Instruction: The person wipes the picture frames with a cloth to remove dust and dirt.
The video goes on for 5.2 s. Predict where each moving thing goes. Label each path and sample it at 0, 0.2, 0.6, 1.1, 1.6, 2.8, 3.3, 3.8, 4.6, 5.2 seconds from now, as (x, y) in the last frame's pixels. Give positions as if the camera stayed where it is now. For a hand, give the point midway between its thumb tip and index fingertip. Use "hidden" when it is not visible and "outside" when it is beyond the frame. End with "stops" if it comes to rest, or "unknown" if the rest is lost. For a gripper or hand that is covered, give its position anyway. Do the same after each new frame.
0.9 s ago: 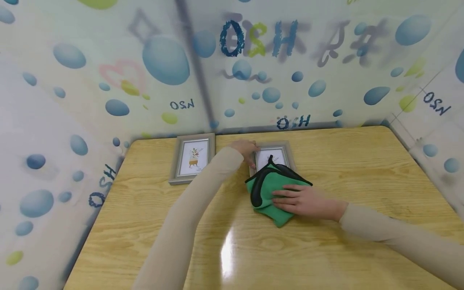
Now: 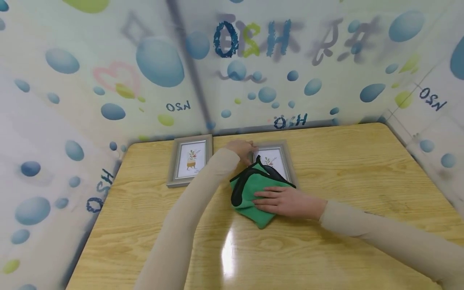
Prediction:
green cloth with black trim: (258, 192) (276, 191) (293, 189) (257, 183) (257, 161) (255, 164) (251, 189) (251, 168) (250, 185) (251, 183)
left hand: (252, 158) (252, 159) (252, 158) (248, 151) (248, 149) (247, 149) (249, 150) (243, 148) (248, 151) (249, 150)
right hand: (260, 205) (280, 204) (294, 204) (252, 193) (247, 169) (245, 174) (244, 205) (237, 179) (243, 198) (246, 196)

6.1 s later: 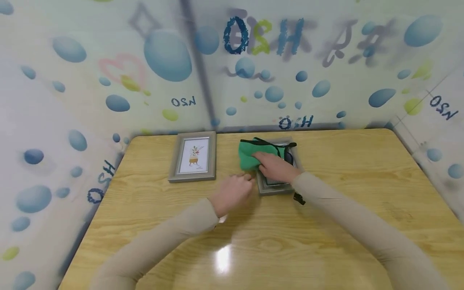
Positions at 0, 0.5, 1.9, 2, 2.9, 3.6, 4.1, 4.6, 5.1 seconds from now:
green cloth with black trim: (263, 155) (260, 145) (256, 140) (257, 140) (257, 140) (254, 149) (258, 139) (256, 148) (291, 130)
left hand: (246, 187) (260, 192) (257, 186) stops
right hand: (251, 160) (248, 150) (248, 145) (249, 147) (247, 144) (249, 154) (251, 144) (253, 149) (287, 123)

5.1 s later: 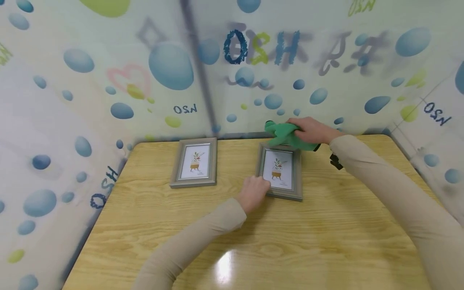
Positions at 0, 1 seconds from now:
green cloth with black trim: (289, 135) (319, 140)
gray picture frame with deer drawing: (278, 170) (258, 161)
left hand: (257, 189) (245, 182)
right hand: (285, 129) (321, 136)

